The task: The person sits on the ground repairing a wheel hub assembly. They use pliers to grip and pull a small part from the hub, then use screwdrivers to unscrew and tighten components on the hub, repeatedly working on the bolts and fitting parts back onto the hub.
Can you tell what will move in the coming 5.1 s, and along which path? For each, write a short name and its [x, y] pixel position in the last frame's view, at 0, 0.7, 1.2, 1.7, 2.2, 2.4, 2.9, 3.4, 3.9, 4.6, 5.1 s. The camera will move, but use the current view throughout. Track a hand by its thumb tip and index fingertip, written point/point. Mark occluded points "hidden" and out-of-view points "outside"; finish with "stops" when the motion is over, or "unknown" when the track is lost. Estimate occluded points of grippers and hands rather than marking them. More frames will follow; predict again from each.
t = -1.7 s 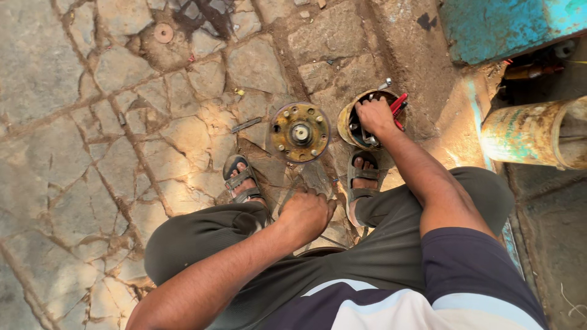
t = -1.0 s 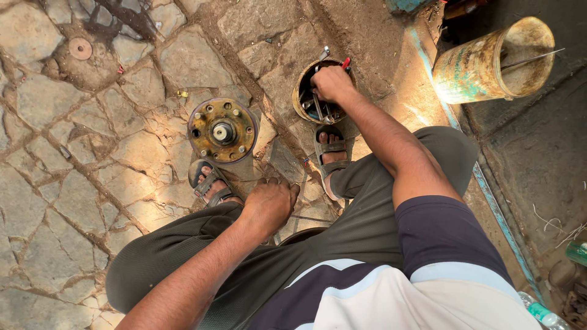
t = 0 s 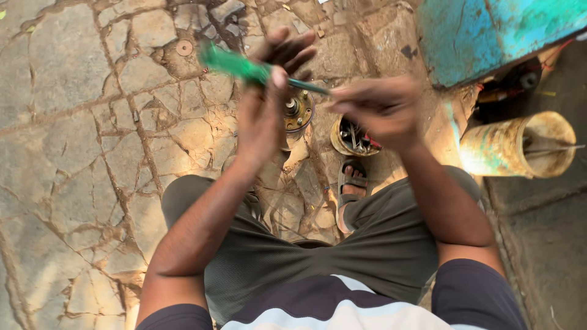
green-handled screwdriver: [257, 73] [305, 24] [305, 35] [312, 34] [322, 35] [295, 65] [302, 60] [301, 62] [308, 63] [294, 59] [289, 56]
left hand: [283, 78]/[290, 50] [301, 70]/[309, 51] [292, 84]/[309, 62] [293, 86]/[310, 65] [292, 91]/[308, 75] [314, 104]/[304, 72] [318, 128]/[283, 81] [315, 125]/[285, 83] [313, 123]/[284, 81] stops
right hand: [348, 101]/[347, 88] [297, 33]/outside [298, 41]/[302, 2] [301, 28]/[305, 2] [306, 23]/[299, 33] [315, 14]/[310, 41] outside/[327, 37] outside/[350, 51] outside/[355, 47] outside/[338, 54] [322, 7]/[322, 40]

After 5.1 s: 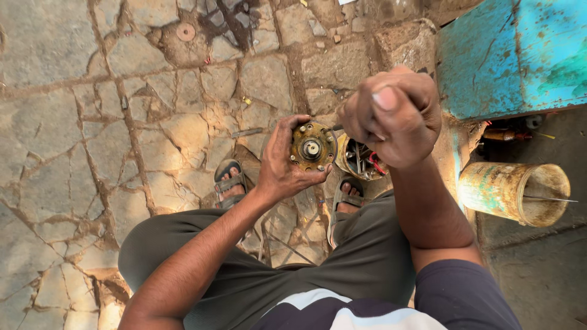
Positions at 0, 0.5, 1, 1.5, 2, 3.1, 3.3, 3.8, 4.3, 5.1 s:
green-handled screwdriver: [338, 127] [375, 111] [361, 115] [361, 105] [374, 103] [349, 109] [347, 110] [282, 94] [229, 78] [174, 116]
left hand: [328, 166]/[306, 117] [325, 129]/[329, 98] [343, 129]/[357, 115] [340, 126]/[349, 113] [348, 130]/[342, 113] [343, 130]/[341, 107] [339, 129]/[343, 111] [316, 115]/[315, 102] [263, 103]/[260, 95] [229, 122]/[225, 117]
right hand: [390, 87]/[379, 116] [351, 119]/[384, 88] [366, 114]/[374, 103] [377, 107]/[362, 122] [368, 118]/[360, 108] [339, 133]/[352, 87] [347, 124]/[356, 81] [367, 105]/[376, 83] [320, 138]/[328, 134] [371, 121]/[373, 111]

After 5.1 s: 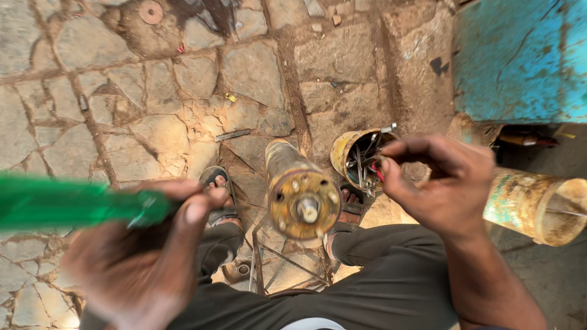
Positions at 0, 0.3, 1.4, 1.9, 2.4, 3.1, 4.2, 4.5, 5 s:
green-handled screwdriver: [101, 205] [117, 202] [140, 147] [203, 140] [214, 147] [342, 147] [381, 195] [387, 191] [387, 186]
small metal screw: [379, 158] [388, 166] [334, 183] hidden hidden hidden hidden hidden hidden
left hand: [194, 194]/[186, 187] [187, 193]/[182, 183] [212, 174]/[206, 156] [251, 178]/[244, 158] [269, 174]/[260, 151] [344, 177]/[353, 156] [361, 194]/[376, 167] [358, 190]/[379, 165] [355, 188]/[379, 167]
right hand: [389, 159]/[393, 148] [393, 170]/[398, 154] [345, 198]/[331, 184] [322, 186]/[330, 173] [324, 182]/[329, 168] [362, 202]/[398, 154] [418, 238]/[443, 232] [410, 237]/[455, 224] [414, 227]/[447, 217]

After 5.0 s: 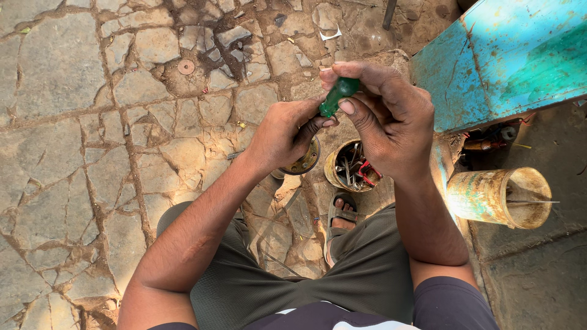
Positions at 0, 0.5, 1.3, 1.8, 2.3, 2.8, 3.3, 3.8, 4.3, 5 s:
green-handled screwdriver: [335, 98] [339, 98] [335, 96] [336, 101] [315, 77] [329, 92] [329, 97] [332, 98] [336, 97] [335, 106]
left hand: [326, 126]/[336, 103] [330, 129]/[327, 115] [316, 127]/[325, 117] [314, 129]/[324, 115] [315, 112]/[324, 96] [314, 122]/[324, 109] [311, 127]/[326, 111] [317, 126]/[331, 117] [335, 126]/[326, 120] [333, 127]/[328, 113]
right hand: [343, 99]/[346, 73] [351, 96]/[352, 77] [334, 106]/[328, 100] [316, 136]/[315, 128] [315, 137]/[310, 124] [315, 136]/[312, 124] [314, 133]/[311, 123] [342, 97]/[340, 61] [337, 100]/[346, 66] [336, 96]/[349, 77]

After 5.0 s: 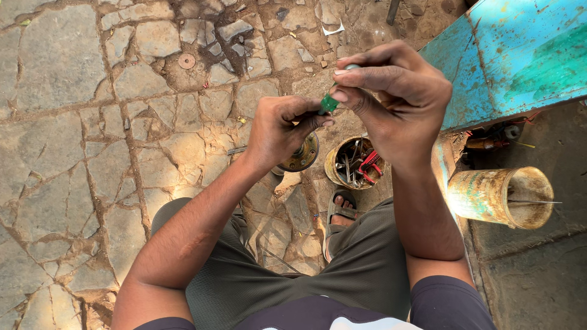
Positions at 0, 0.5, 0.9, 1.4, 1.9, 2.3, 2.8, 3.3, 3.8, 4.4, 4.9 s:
green-handled screwdriver: [331, 101] [332, 93] [335, 89] [345, 94] [340, 96] [334, 84] [342, 104] [342, 102] [348, 92] [342, 93] [333, 93]
right hand: [331, 91]/[343, 70] [324, 92]/[331, 57] [337, 92]/[341, 44] [345, 93]/[343, 47] [343, 95]/[345, 59] [341, 94]/[346, 48] [329, 111]/[338, 75] [326, 111]/[334, 74] [333, 92]/[360, 60] [325, 94]/[340, 57] [326, 89]/[327, 60]

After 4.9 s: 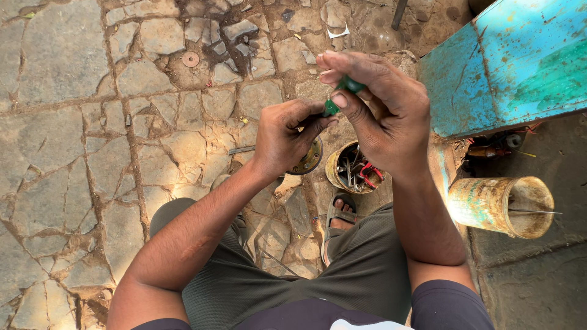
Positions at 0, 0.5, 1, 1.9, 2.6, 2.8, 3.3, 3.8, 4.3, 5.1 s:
green-handled screwdriver: [338, 98] [341, 98] [338, 98] [335, 100] [339, 98] [338, 100] [345, 118] [333, 150] [338, 148] [342, 145]
cylindrical hub assembly with brass flange: [305, 156] [305, 156] [305, 156] [305, 156] [305, 156] [305, 156] [305, 156] [296, 138] stops
left hand: [333, 123]/[327, 110] [328, 123]/[333, 111] [326, 125]/[330, 110] [327, 127]/[328, 116] [327, 128]/[329, 119] [328, 127]/[329, 118] [325, 133]/[328, 118] [318, 170]/[324, 153] [321, 169]/[325, 154] [323, 167]/[327, 151]
right hand: [331, 95]/[333, 66] [327, 91]/[344, 56] [325, 93]/[346, 61] [328, 101]/[342, 67] [328, 107]/[342, 69] [331, 102]/[345, 75] [345, 126]/[357, 86] [332, 150]/[336, 124] [342, 147]/[345, 122] [343, 139]/[351, 122]

